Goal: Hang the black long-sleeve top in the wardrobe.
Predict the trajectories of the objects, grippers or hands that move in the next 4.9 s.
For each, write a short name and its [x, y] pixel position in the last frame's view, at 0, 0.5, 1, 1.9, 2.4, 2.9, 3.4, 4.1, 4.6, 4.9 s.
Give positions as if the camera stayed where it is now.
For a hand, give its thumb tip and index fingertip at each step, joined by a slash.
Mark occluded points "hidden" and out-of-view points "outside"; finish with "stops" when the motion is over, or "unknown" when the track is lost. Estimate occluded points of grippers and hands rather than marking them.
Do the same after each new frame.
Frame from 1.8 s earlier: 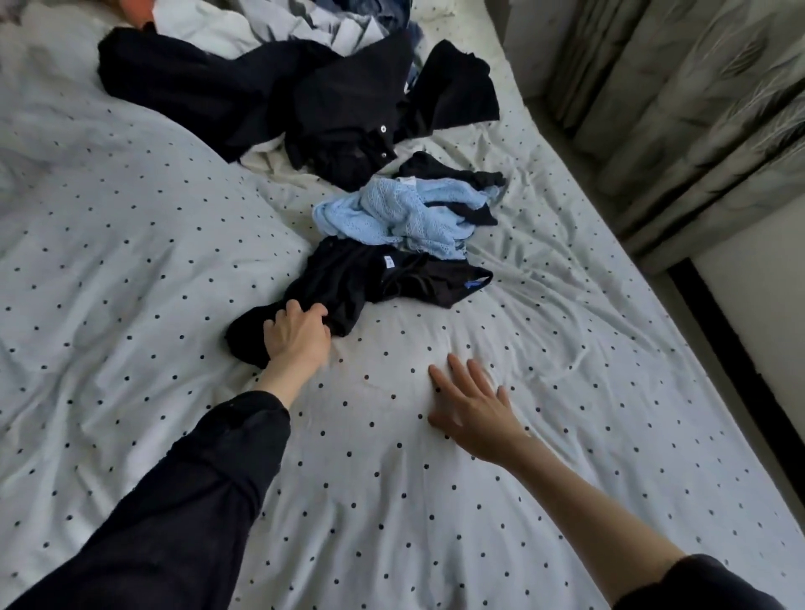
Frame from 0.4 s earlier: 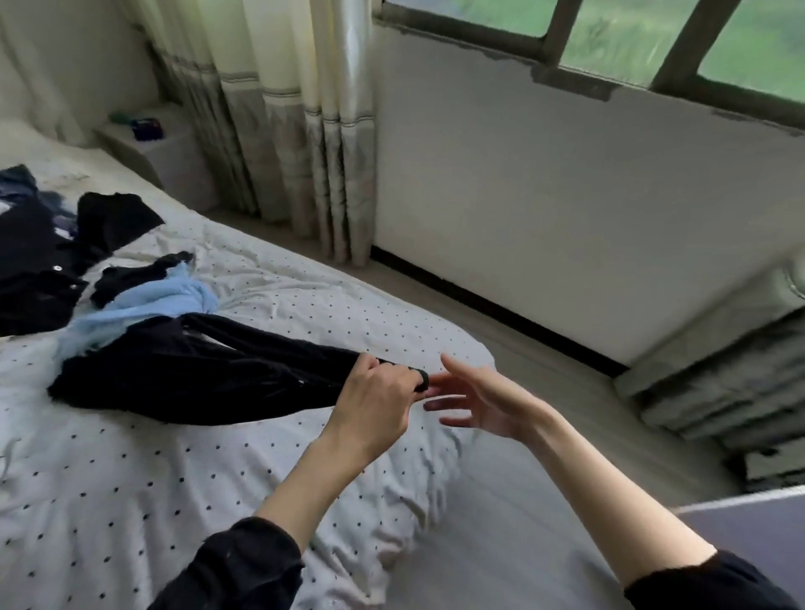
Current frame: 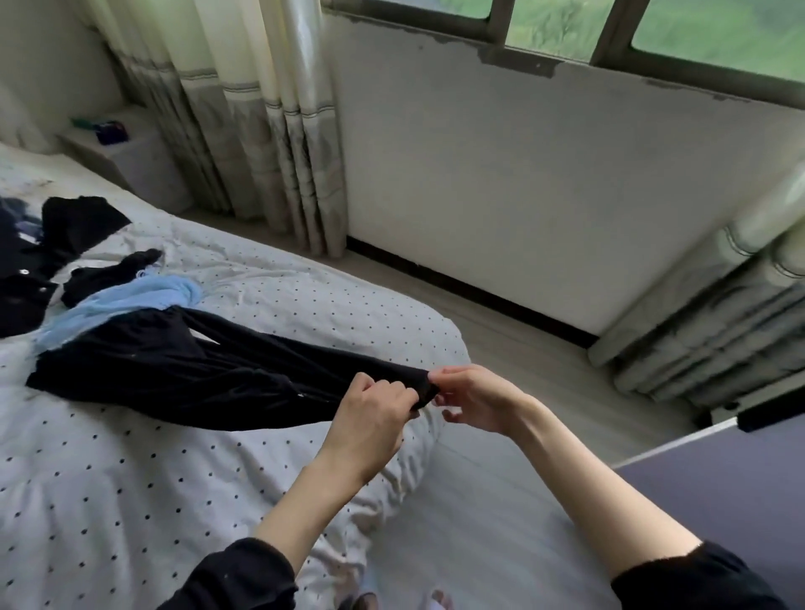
black long-sleeve top: [214, 375] [272, 372] [419, 440] outside outside outside outside outside outside outside
left hand: [390, 427]/[399, 418] [386, 452]/[404, 432] [568, 429]/[576, 420] outside outside outside outside outside unknown
right hand: [426, 383]/[431, 385] [534, 355]/[538, 356] [765, 411]/[765, 411] outside unknown

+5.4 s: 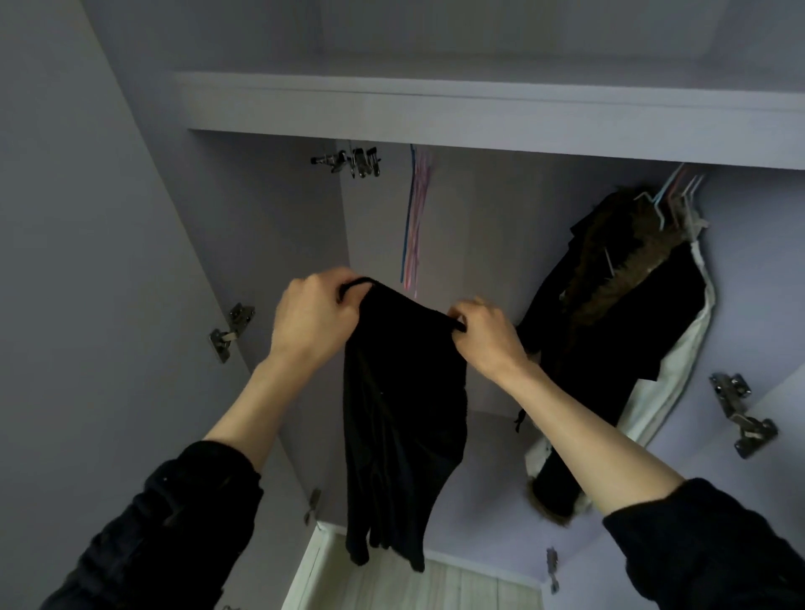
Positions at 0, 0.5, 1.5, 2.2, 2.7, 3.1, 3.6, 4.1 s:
black long-sleeve top: [402, 409] [407, 420] [314, 398] [335, 414] [357, 443] [357, 464] [350, 460] [378, 447]
pink hanger: [421, 220] [421, 220] [421, 220] [470, 237] [525, 340] [506, 378] [477, 403] [425, 380]
left hand: [360, 276]/[362, 277] [322, 347]/[323, 347] [306, 293]/[306, 299] [304, 315]/[313, 312] [330, 330]/[340, 325] [321, 350]/[318, 352] [335, 361]/[332, 372] [400, 332]/[395, 339]
right hand: [457, 326]/[448, 318] [490, 329]/[491, 323] [413, 255]/[406, 269] [456, 260]/[453, 272] [527, 296]/[525, 311] [517, 355]/[512, 374] [486, 371]/[500, 404] [433, 328]/[433, 368]

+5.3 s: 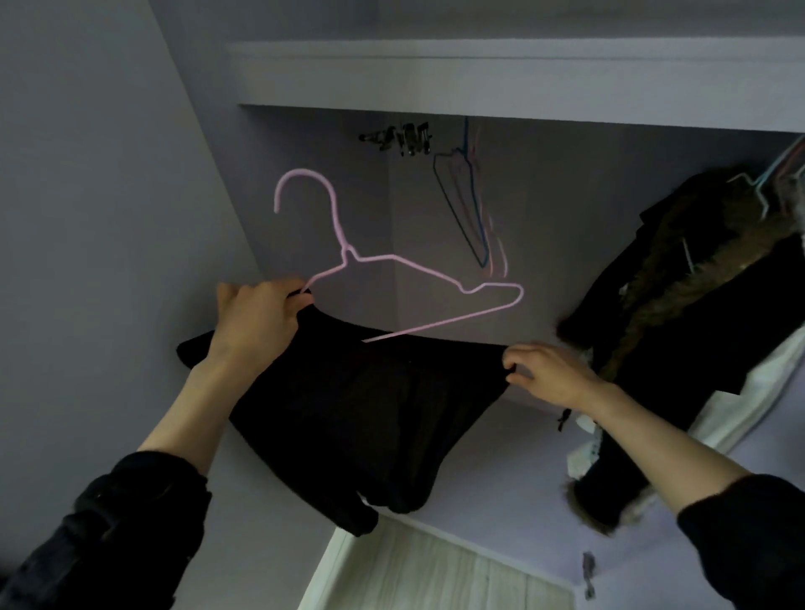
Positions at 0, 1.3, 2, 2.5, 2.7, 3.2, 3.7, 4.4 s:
black long-sleeve top: [358, 409] [417, 411] [464, 390] [465, 403] [468, 410] [485, 411] [518, 435] [652, 371]
pink hanger: [365, 283] [440, 282] [503, 276] [509, 267] [502, 275] [512, 283] [552, 316] [703, 219]
left hand: [299, 283]/[305, 289] [362, 304]/[333, 261] [300, 317]/[311, 301] [384, 320]/[373, 302] [369, 314]/[375, 317] [386, 308]/[392, 298] [430, 333]/[436, 328] [560, 218]/[616, 134]
right hand: [505, 375]/[504, 370] [543, 307]/[543, 309] [620, 300]/[615, 293] [611, 294]/[599, 285] [608, 297]/[593, 288] [630, 303]/[624, 289] [666, 355]/[670, 340] [760, 281]/[763, 286]

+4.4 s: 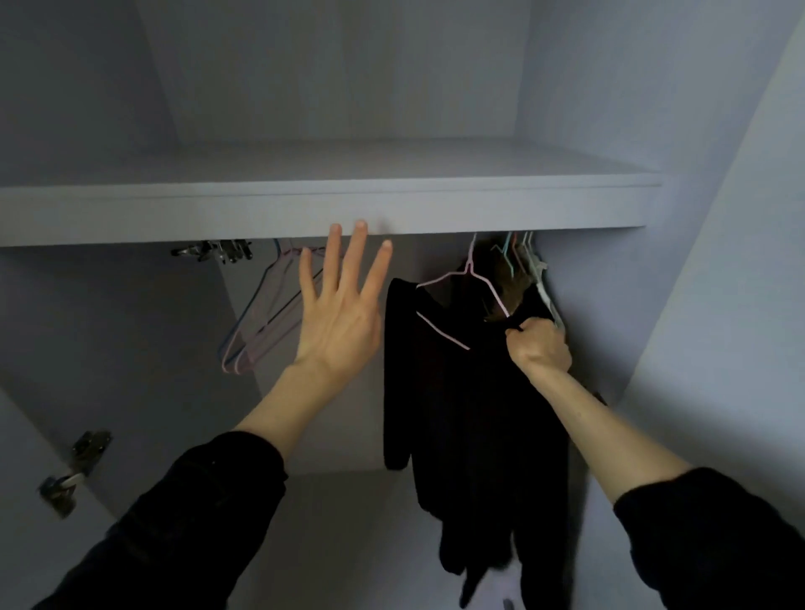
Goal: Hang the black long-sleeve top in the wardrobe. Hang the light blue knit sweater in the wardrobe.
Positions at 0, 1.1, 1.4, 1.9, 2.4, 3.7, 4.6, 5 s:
black long-sleeve top: [472, 415] [477, 383] [484, 393] stops
pink hanger: [465, 289] [489, 270] stops
left hand: [360, 310]/[377, 244] [362, 295]/[385, 219] [335, 390]/[325, 340] outside unknown
right hand: [514, 326]/[520, 327] [484, 315]/[506, 307] [414, 346]/[422, 326] outside unknown

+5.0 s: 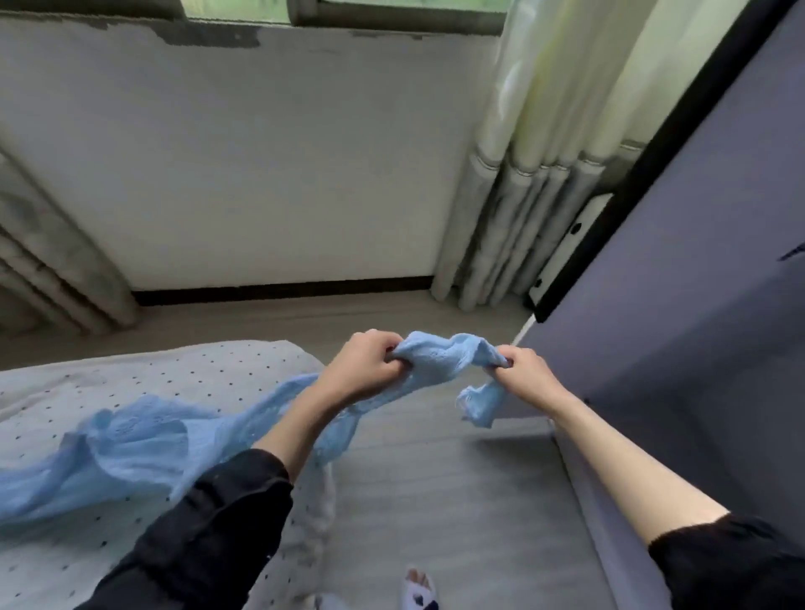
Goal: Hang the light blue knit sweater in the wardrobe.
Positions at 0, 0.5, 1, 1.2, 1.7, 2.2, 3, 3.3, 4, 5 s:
light blue knit sweater: [220, 438] [596, 432] [717, 505] [764, 519] outside outside outside outside outside outside
left hand: [405, 362]/[390, 371] [640, 328]/[619, 332] [758, 397]/[751, 387] [732, 436]/[751, 392] outside outside outside outside outside outside
right hand: [486, 367]/[480, 369] [605, 398]/[611, 401] [743, 434]/[741, 438] outside outside outside outside outside outside outside

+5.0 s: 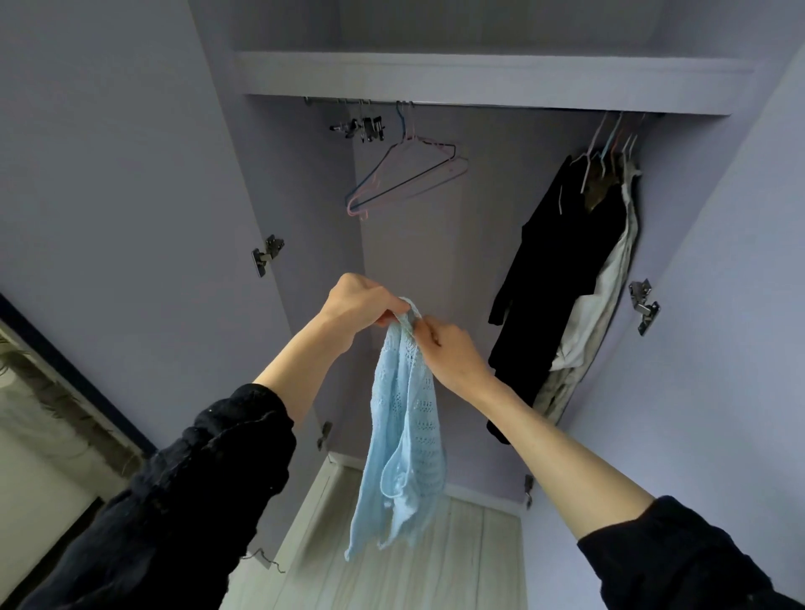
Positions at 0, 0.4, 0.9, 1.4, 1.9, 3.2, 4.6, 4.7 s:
light blue knit sweater: [402, 434] [409, 422] [416, 412] [404, 377] [369, 342] [317, 289] [373, 321] [374, 323]
pink hanger: [411, 170] [411, 170] [411, 170] [411, 170] [411, 170] [421, 179] [472, 315] [470, 309]
left hand: [402, 309]/[397, 315] [367, 288]/[367, 290] [336, 319]/[331, 314] [284, 267]/[288, 253] [298, 276]/[298, 277] [322, 230]/[322, 233] [363, 257]/[358, 260] [364, 258]/[360, 259]
right hand: [415, 321]/[418, 349] [471, 345]/[460, 334] [483, 310]/[475, 316] [514, 298]/[504, 295] [444, 268]/[436, 271] [412, 184]/[405, 179] [475, 297]/[469, 306] [477, 287]/[471, 298]

